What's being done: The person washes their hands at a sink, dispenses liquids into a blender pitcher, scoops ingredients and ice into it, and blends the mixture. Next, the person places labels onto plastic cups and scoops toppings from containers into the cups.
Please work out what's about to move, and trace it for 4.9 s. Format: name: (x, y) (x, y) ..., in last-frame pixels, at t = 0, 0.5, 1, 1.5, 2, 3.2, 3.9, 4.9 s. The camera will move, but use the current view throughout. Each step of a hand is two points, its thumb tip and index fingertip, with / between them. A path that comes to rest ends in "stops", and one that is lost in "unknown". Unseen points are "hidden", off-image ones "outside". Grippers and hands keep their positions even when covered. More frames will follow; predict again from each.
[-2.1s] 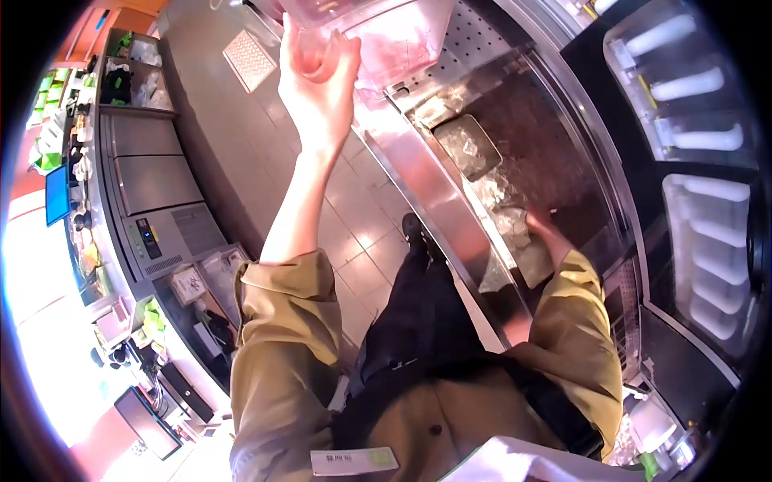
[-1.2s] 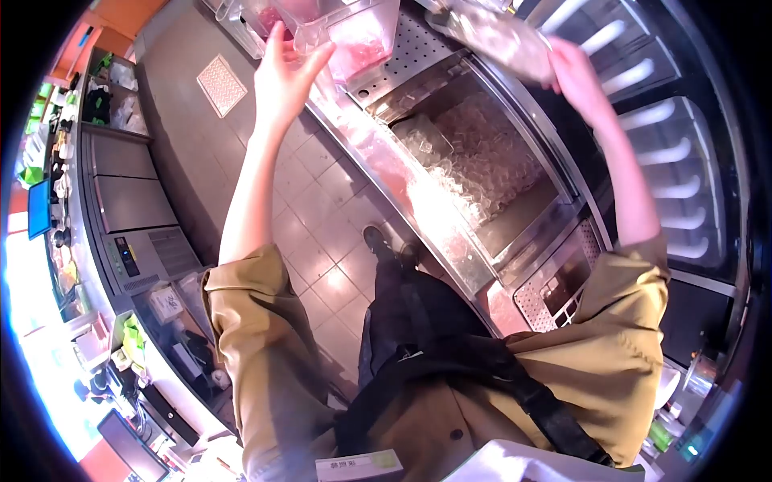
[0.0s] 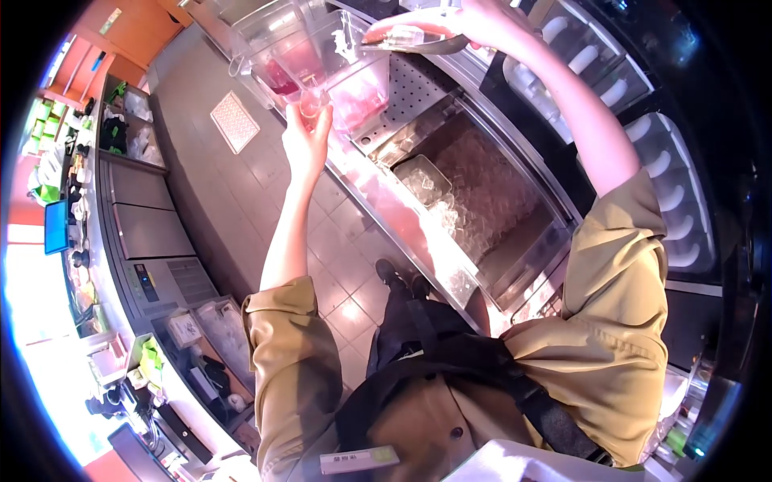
clear blender pitcher with pink contents: (352, 78) (343, 73) (329, 95) (239, 198) (190, 158) (189, 7) outside outside
metal ice scoop: (416, 39) (425, 37) (417, 178) hidden hidden hidden hidden hidden
black square pitcher lid: hidden hidden hidden (333, 42) (312, 64) outside outside outside
black square pitcher lid: hidden hidden hidden hidden (259, 49) (259, 49) (259, 49) (352, 49)
steel sliding ice bin cover: (525, 157) (525, 157) (525, 157) (495, 162) (348, 135) hidden hidden hidden
left hand: (330, 108)/(310, 109) (333, 109)/(318, 113) (308, 163)/(299, 166) (226, 264)/(214, 259) (167, 203)/(163, 200) (180, 16)/(176, 19) (196, 6)/(195, 5) outside
right hand: (458, 14)/(472, 21) (474, 18)/(482, 34) (431, 169)/(439, 168) (498, 183)/(503, 181) (338, 77)/(337, 60) outside outside (243, 17)/(252, 4)

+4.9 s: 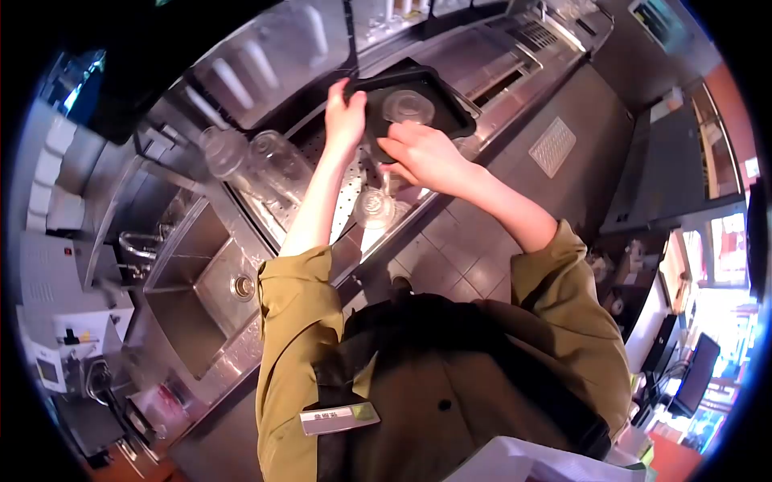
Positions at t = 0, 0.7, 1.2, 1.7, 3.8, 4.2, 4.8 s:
clear blender pitcher with dark red liquid: (404, 151) (404, 163) (439, 199) (219, 424) hidden hidden hidden
black square pitcher lid: (410, 108) (405, 124) (491, 67) (210, 308) hidden hidden hidden
left hand: (355, 91)/(344, 79) (382, 85)/(365, 70) (327, 129)/(325, 98) (138, 448)/(138, 431) unknown
right hand: (393, 171)/(386, 145) (461, 125)/(452, 97) (556, 189)/(538, 163) (221, 456)/(230, 460) unknown

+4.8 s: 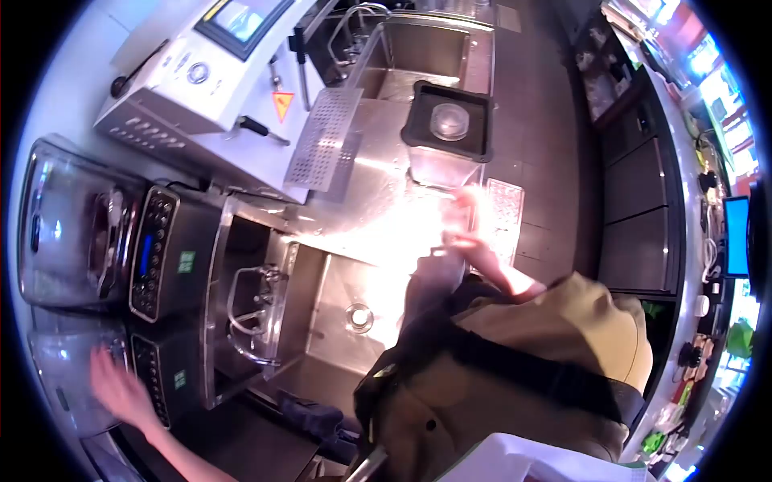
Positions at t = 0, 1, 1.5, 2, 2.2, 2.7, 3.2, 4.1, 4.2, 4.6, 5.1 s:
clear blender pitcher with pink contents: (444, 154) (311, 383) (152, 387) (86, 373) (86, 373) (86, 373) (86, 373) hidden hidden hidden hidden
black square pitcher lid: (449, 120) (217, 425) hidden hidden hidden hidden hidden hidden hidden hidden hidden
clear blender sound cover: (75, 368) (68, 378) (76, 382) (84, 387) (88, 389) (92, 402) hidden hidden hidden hidden hidden
right hand: (434, 216)/(439, 188) (267, 390)/(259, 367) unknown

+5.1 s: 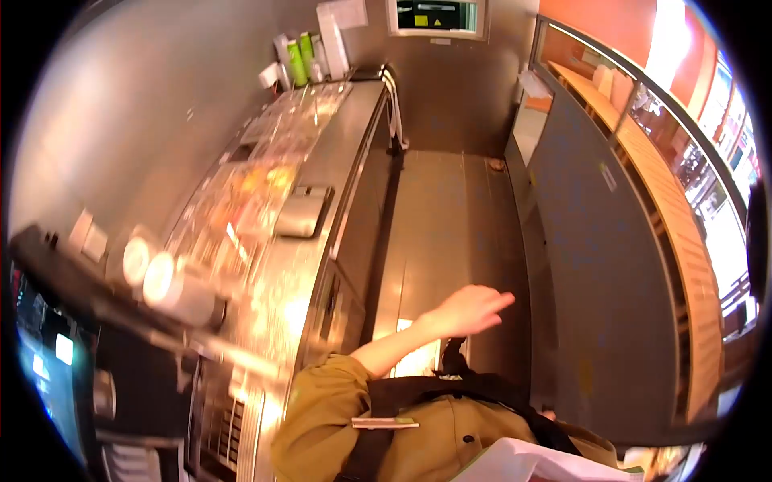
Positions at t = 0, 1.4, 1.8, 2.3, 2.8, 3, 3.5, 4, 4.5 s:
clear plastic cup: hidden hidden hidden hidden (314, 51) (334, 53) (341, 59) (339, 114) (344, 128)
white and green order label: hidden (387, 58) (385, 60) (388, 61) (376, 32) (360, 28) (351, 39) (348, 96) (356, 65)
left hand: (491, 319)/(503, 295) (330, 13)/(325, 11) (305, 23)/(303, 24) (313, 49)/(306, 52) (322, 45)/(316, 50) (342, 44)/(333, 50) (349, 52)/(342, 57) (345, 97)/(338, 106) (355, 69)/(349, 68)
right hand: (530, 409)/(534, 412) (387, 67)/(386, 65) (386, 70)/(385, 68) (387, 69)/(388, 71) (376, 42)/(376, 40) (355, 38)/(353, 37) (348, 46)/(343, 48) (394, 78)/(393, 76) (390, 67)/(388, 68)

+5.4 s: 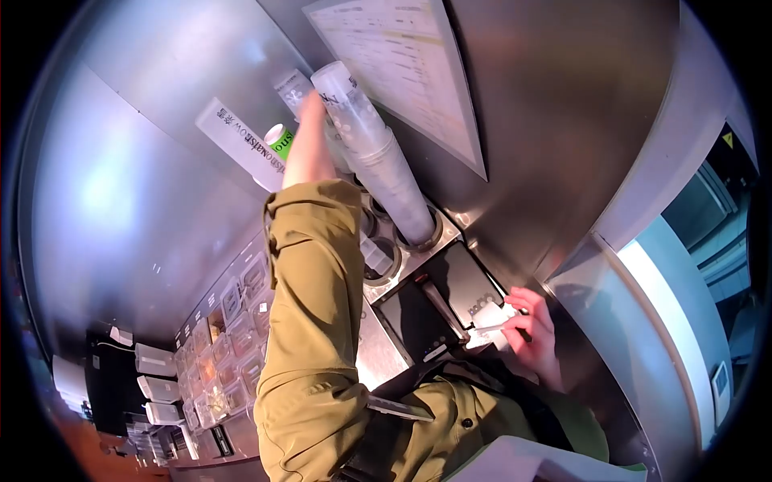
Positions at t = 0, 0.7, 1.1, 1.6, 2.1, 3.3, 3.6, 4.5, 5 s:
tall frosted plastic cup: (296, 94) (176, 300) (176, 415) (205, 449) (206, 455) (217, 322) (219, 310) (222, 291) (227, 288)
white and green order label: (489, 327) (216, 335) (174, 423) (212, 453) hidden (216, 326) (219, 310) (228, 298) (232, 297)
clear topping container lid: (287, 247) (287, 247) (287, 247) (287, 247) (287, 247) (269, 230) stops
small metal ladle: hidden hidden hidden hidden (281, 249) (281, 249) (279, 255) (266, 255) (270, 257)
left hand: (323, 93)/(315, 95) (185, 355)/(202, 330) (198, 447)/(203, 429) (198, 456)/(204, 440) (200, 455)/(203, 440) (208, 316)/(221, 316) (209, 302)/(219, 301) (228, 299)/(218, 286) (232, 299)/(223, 284)
right hand: (503, 328)/(508, 322) (214, 329)/(207, 287) (165, 432)/(150, 407) (198, 449)/(192, 432) (292, 348)/(302, 342) (272, 224)/(274, 219) (299, 238)/(305, 232) (283, 251)/(287, 251) (290, 251)/(292, 249)

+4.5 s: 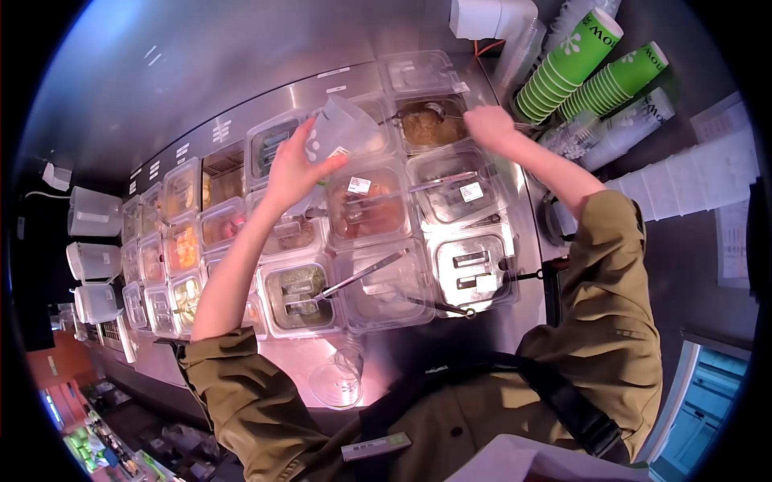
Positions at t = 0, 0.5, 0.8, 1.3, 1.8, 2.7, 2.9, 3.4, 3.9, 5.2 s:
clear plastic cup: (338, 376) (338, 376) (338, 376) (338, 376) (338, 376) (338, 376) (338, 376) (338, 376) (334, 366) (398, 310)
tall frosted plastic cup: (338, 139) (353, 139) (359, 136) (375, 131) (424, 99) (129, 320) (177, 402) (205, 396) stops
white and green order label: (338, 157) (352, 158) (357, 157) hidden hidden (134, 325) (187, 393) hidden hidden (223, 380)
clear topping container lid: (419, 72) (419, 72) (419, 72) (419, 72) (419, 72) (419, 72) (416, 72) (423, 119) (423, 130) (423, 130)
small metal ladle: (456, 118) (445, 122) (459, 131) (464, 138) (497, 101) (456, 128) (456, 128) (456, 128) (456, 128) hidden
clear topping container lid with sticker: (454, 187) (454, 187) (454, 187) (454, 187) (454, 187) (454, 187) (454, 187) (454, 187) (454, 187) (456, 111)
left hand: (344, 162)/(314, 121) (356, 165)/(329, 123) (360, 164)/(336, 119) (376, 154)/(359, 112) (431, 121)/(408, 78) (124, 332)/(119, 326) (173, 401)/(163, 405) (208, 390)/(199, 414) (343, 373)/(299, 374) (376, 325)/(389, 289)
right hand: (474, 128)/(475, 130) (475, 132)/(477, 130) (482, 138)/(481, 135) (492, 145)/(490, 152) (548, 128)/(539, 116) (469, 104)/(467, 90) (435, 95)/(423, 79) (442, 141)/(439, 126) (420, 244)/(421, 235) (469, 113)/(474, 111)

